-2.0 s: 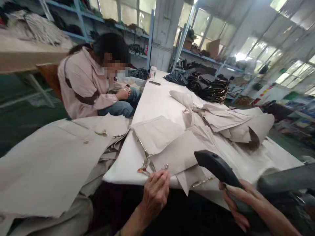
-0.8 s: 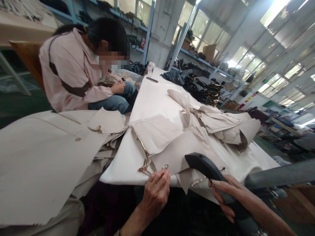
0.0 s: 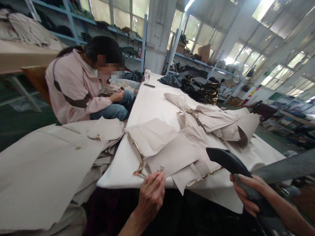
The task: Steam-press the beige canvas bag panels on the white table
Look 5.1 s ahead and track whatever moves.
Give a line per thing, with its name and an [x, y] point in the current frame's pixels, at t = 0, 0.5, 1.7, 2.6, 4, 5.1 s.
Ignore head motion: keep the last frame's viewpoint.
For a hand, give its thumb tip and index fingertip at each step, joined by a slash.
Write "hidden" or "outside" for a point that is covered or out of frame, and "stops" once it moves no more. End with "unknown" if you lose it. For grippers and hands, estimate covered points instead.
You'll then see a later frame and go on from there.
black handheld steamer nozzle: [234, 167] [190, 176] [184, 192] [181, 181] [211, 186] [220, 200]
beige canvas bag panel with zipper: [166, 149] [169, 149] [171, 149] [169, 145] [172, 146] [187, 152]
left hand: [160, 182]/[168, 176] [140, 175]/[140, 168] [148, 158]/[147, 158] [148, 158]/[147, 159] [154, 146]/[149, 151] [184, 175]/[182, 180]
right hand: [236, 175]/[235, 187] [196, 190]/[203, 202] [191, 212]/[188, 214] [182, 193]/[188, 206] [224, 215]/[216, 205] [223, 216]/[228, 233]

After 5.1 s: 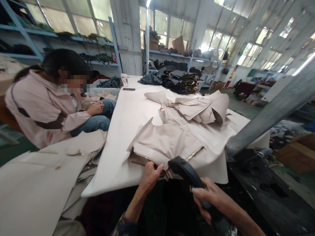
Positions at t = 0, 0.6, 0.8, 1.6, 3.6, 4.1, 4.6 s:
black handheld steamer nozzle: [190, 175] [187, 176] [189, 177] [190, 182] hidden hidden hidden
left hand: [164, 164]/[164, 168] [165, 164]/[166, 162] stops
right hand: [190, 187]/[197, 199] [190, 194]/[194, 200] [192, 196]/[196, 201] [198, 204]/[201, 207] unknown

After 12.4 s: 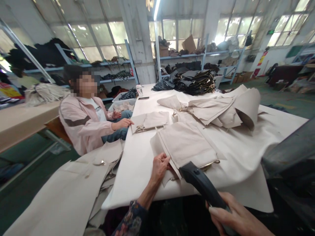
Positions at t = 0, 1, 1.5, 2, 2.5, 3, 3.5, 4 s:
black handheld steamer nozzle: [203, 185] [186, 177] [255, 172] [239, 168] [239, 167] [242, 157] [225, 178] [201, 206]
beige canvas bag panel with zipper: [183, 146] [180, 145] [182, 149] [181, 152] [179, 151] [181, 151] [176, 156] [175, 160]
left hand: [171, 156]/[169, 161] [170, 156]/[167, 160] [192, 156]/[193, 153] [206, 170]/[208, 164] [206, 169]/[207, 164] [208, 172]/[207, 162] [171, 188]/[174, 178] [143, 194]/[150, 182]
right hand: [208, 204]/[206, 207] [187, 192]/[194, 202] [256, 187]/[254, 196] [232, 168]/[237, 176] [237, 169]/[243, 177] [234, 160]/[240, 171] unknown

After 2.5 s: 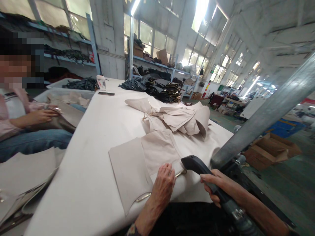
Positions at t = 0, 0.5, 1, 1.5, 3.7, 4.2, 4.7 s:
black handheld steamer nozzle: [202, 171] [204, 162] [193, 185] [174, 225] hidden hidden [141, 226]
beige canvas bag panel with zipper: [150, 161] [151, 160] [149, 170] [148, 175] [146, 141] [131, 157] [118, 171]
left hand: [175, 177]/[175, 171] [176, 179]/[175, 169] [138, 211]/[142, 195] [92, 235]/[108, 210] [113, 144]/[117, 148] unknown
right hand: [200, 174]/[204, 180] [199, 165]/[202, 175] unknown

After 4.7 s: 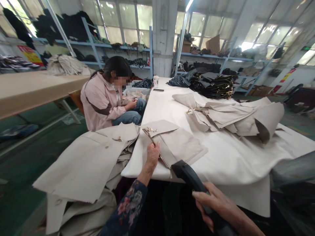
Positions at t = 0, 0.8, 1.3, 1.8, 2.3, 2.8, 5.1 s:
black handheld steamer nozzle: [192, 179] [192, 180] [193, 171] [194, 163] [172, 148] [171, 148] [208, 180]
beige canvas bag panel with zipper: [175, 143] [178, 144] [183, 147] [183, 143] [183, 141] [184, 144] [200, 158]
left hand: [160, 142]/[161, 146] [162, 143]/[160, 149] [157, 145]/[155, 148] [156, 139]/[157, 144] [157, 139]/[157, 144] [158, 141]/[157, 145] [178, 162]/[176, 166]

